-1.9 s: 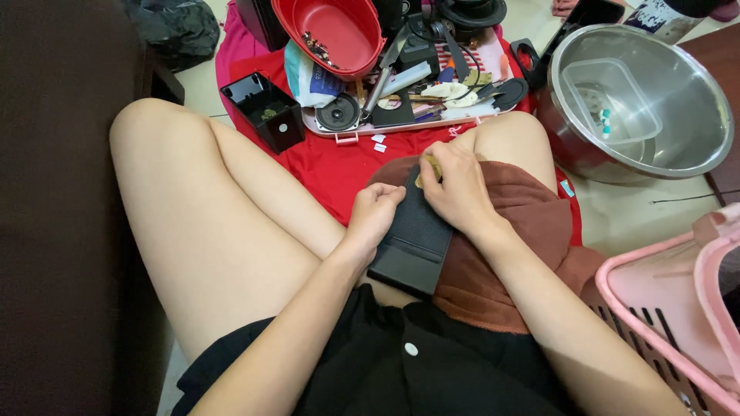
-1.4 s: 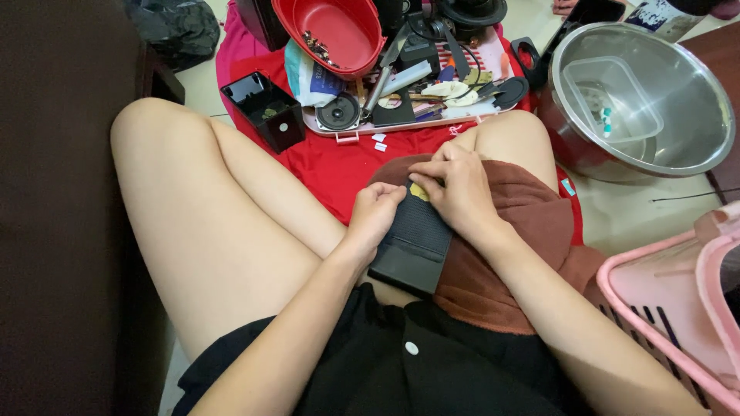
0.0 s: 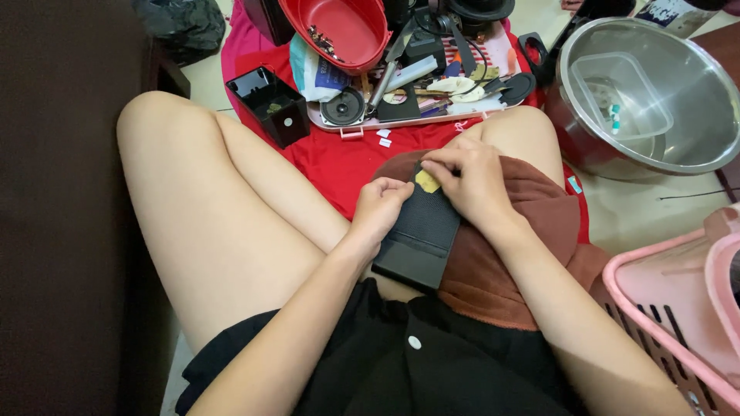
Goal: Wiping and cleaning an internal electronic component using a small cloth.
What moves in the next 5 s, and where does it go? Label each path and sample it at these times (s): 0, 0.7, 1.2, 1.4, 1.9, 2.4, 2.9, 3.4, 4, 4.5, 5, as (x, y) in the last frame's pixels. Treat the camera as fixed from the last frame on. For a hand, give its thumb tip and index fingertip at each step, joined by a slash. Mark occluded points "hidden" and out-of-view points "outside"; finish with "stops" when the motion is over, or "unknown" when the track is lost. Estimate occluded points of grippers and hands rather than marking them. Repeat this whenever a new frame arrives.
small yellow cloth: (427, 180) (421, 190) (421, 188) (420, 192) (414, 197) (417, 190) (423, 179) (419, 188) (421, 182) (416, 195) (422, 183)
right hand: (425, 167)/(423, 162) (416, 175)/(414, 171) (416, 172)/(416, 168) (415, 176)/(413, 170) (410, 181)/(407, 176) (412, 176)/(412, 171) (423, 164)/(422, 158) (415, 173)/(413, 168) (422, 167)/(420, 163) (413, 179)/(411, 175) (417, 169)/(413, 166)

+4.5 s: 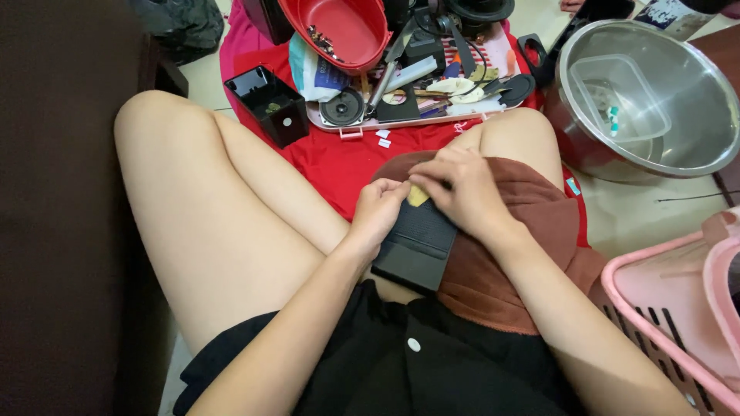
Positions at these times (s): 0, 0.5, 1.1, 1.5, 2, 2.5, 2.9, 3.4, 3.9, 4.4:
small yellow cloth: (417, 195) (424, 183) (432, 172) (422, 190) (418, 189) (422, 184) (415, 196) (421, 181) (418, 186) (413, 192)
right hand: (414, 179)/(412, 175) (418, 169)/(415, 166) (436, 158)/(432, 152) (420, 179)/(416, 170) (417, 177)/(417, 172) (424, 173)/(425, 168) (412, 184)/(412, 178) (424, 171)/(423, 167) (420, 177)/(419, 172) (414, 182)/(413, 177)

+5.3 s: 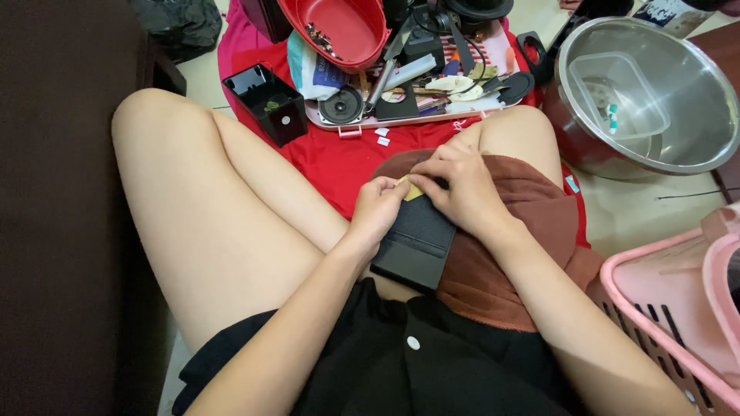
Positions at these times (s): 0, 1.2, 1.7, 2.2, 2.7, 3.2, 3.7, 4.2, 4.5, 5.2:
black rectangular speaker panel: (416, 231) (416, 232) (420, 233) (431, 223) (423, 203) (424, 200) (422, 198) (423, 196) (419, 198) (421, 203)
small yellow cloth: (412, 190) (410, 185) (413, 188) (417, 174) (411, 184) (422, 151) (410, 158) (401, 154) (402, 156) (398, 170)
left hand: (408, 184)/(408, 189) (411, 184)/(409, 189) (413, 185)/(407, 173) (413, 182)/(404, 171) (387, 170)/(386, 171) (386, 169)/(396, 174) (382, 169)/(391, 173) (382, 170)/(392, 174) (380, 167)/(388, 175) (378, 171)/(387, 178)
right hand: (415, 180)/(414, 175) (416, 176)/(415, 172) (414, 174)/(418, 175) (414, 171)/(428, 167) (412, 181)/(423, 177) (413, 152)/(431, 152) (405, 163)/(420, 153) (398, 156)/(410, 141) (403, 156)/(412, 143) (399, 177)/(405, 162)

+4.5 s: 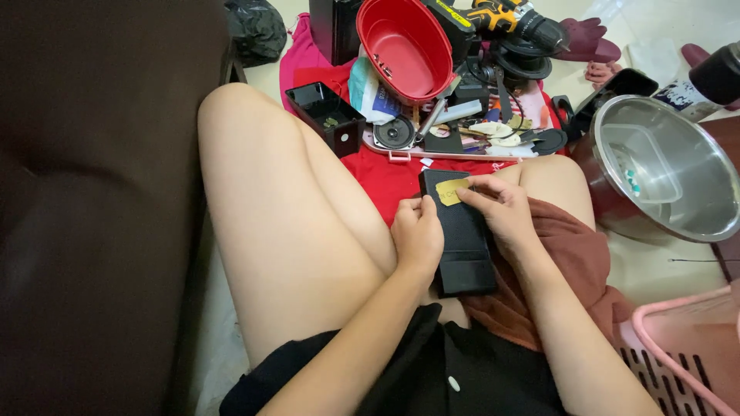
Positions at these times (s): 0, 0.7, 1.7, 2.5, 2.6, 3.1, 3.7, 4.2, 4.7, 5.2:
black rectangular speaker panel: (459, 231) (460, 236) (457, 236) (458, 235) (457, 236) (453, 234) (461, 234) (444, 226) (442, 223) (445, 219)
small yellow cloth: (452, 191) (448, 203) (444, 213) (441, 216) (441, 210) (443, 196) (451, 195) (442, 212) (443, 207) (450, 201)
left hand: (428, 197)/(430, 205) (426, 201)/(429, 208) (432, 196)/(432, 207) (424, 193)/(432, 208) (424, 193)/(433, 208) (423, 193)/(433, 207) (429, 194)/(442, 208) (421, 187)/(401, 197) (424, 180)/(412, 194) (436, 185)/(414, 196)
right hand: (454, 191)/(463, 181) (448, 209)/(456, 196) (445, 215)/(448, 195) (449, 223)/(453, 210) (448, 217)/(453, 206) (442, 201)/(450, 185) (454, 199)/(465, 188) (439, 221)/(444, 212) (445, 209)/(452, 207) (453, 204)/(460, 202)

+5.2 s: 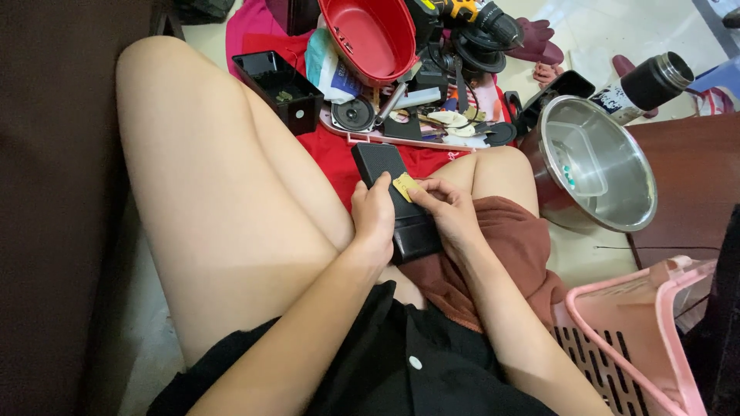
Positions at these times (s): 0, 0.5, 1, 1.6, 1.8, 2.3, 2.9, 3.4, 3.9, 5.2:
left hand: (395, 169)/(369, 179) (384, 180)/(392, 185) (382, 180)/(388, 186) (394, 169)/(369, 181) stops
right hand: (408, 189)/(415, 188) (409, 191)/(416, 186) (401, 197)/(410, 188) (400, 194)/(406, 185) (404, 193)/(411, 186) (403, 193)/(409, 185) (401, 200)/(408, 191) stops

